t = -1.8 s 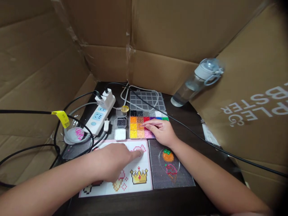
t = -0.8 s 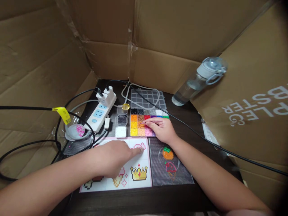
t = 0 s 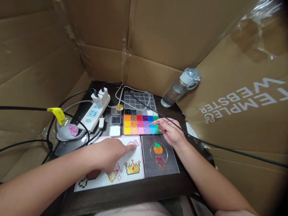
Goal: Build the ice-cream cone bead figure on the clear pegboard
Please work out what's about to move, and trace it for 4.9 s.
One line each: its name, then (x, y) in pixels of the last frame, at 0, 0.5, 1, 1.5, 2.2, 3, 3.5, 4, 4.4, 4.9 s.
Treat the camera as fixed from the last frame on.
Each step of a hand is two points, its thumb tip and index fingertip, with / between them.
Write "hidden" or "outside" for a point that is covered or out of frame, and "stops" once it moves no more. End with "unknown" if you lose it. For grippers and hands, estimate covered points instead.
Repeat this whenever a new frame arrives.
pink tweezers: (159, 122) (177, 163) (179, 169) (178, 170) (178, 170) (177, 169) (176, 170) (181, 170) (188, 165) (194, 160)
right hand: (159, 120)/(154, 123) (181, 162)/(177, 163) (178, 170)/(172, 169) (176, 170)/(171, 171) (175, 169)/(170, 169) (174, 170)/(170, 170) (174, 170)/(169, 170) (178, 170)/(176, 171) (194, 167)/(192, 165) (199, 160)/(198, 160)

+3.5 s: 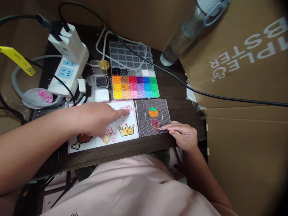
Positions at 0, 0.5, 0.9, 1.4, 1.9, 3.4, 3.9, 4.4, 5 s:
pink tweezers: (171, 128) (175, 129) (183, 124) (190, 119) (195, 115) (154, 75) (169, 79) (171, 91) (169, 91)
right hand: (168, 129)/(164, 129) (172, 129)/(170, 129) (189, 125)/(187, 123) (196, 118)/(194, 118) (202, 112)/(199, 113) (150, 69)/(144, 73) (164, 76)/(159, 79) (166, 90)/(161, 92) (166, 89)/(161, 92)

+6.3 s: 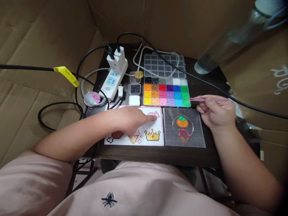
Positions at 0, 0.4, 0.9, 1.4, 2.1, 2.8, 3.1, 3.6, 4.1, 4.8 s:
right hand: (204, 96)/(200, 97) (200, 97)/(197, 98) (203, 96)/(197, 97) (211, 94)/(202, 96) (209, 94)/(200, 97) (204, 96)/(199, 98) stops

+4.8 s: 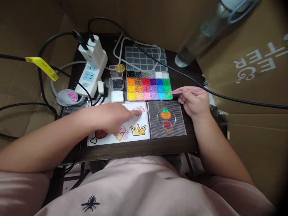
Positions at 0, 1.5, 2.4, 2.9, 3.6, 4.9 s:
pink tweezers: (184, 91) (178, 77) (186, 127) stops
right hand: (181, 87)/(177, 90) (176, 72)/(171, 79) (184, 127)/(180, 128) (180, 129)/(177, 130) (181, 128)/(178, 129) (181, 127)/(177, 127)

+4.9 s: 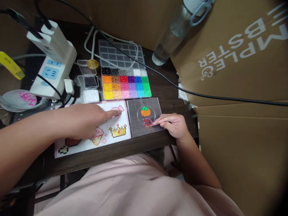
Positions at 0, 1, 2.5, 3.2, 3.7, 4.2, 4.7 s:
pink tweezers: (162, 122) (161, 123) (131, 76) (130, 74) (132, 78) stops
right hand: (159, 123)/(155, 124) (158, 124)/(154, 125) (124, 75)/(121, 79) (122, 72)/(119, 76) (124, 78)/(122, 81) (124, 78)/(122, 82) (126, 76)/(122, 82)

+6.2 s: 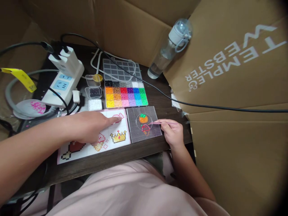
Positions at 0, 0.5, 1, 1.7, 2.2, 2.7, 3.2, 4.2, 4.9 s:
pink tweezers: (161, 123) (161, 123) (160, 122) (159, 129) (159, 130) (158, 130) (159, 130) (159, 112) (130, 90)
left hand: (96, 138)/(119, 117) (96, 139)/(119, 117) (97, 138)/(119, 117) (98, 136)/(119, 117) (98, 137)/(119, 117) (97, 139)/(119, 118) (98, 139)/(119, 118) (94, 146)/(119, 118) (97, 141)/(119, 119)
right hand: (161, 121)/(155, 123) (159, 121)/(155, 123) (159, 121)/(155, 122) (158, 129)/(155, 130) (156, 130)/(152, 132) (156, 131)/(152, 132) (156, 131)/(153, 132) (158, 110)/(153, 112) (123, 89)/(121, 93)

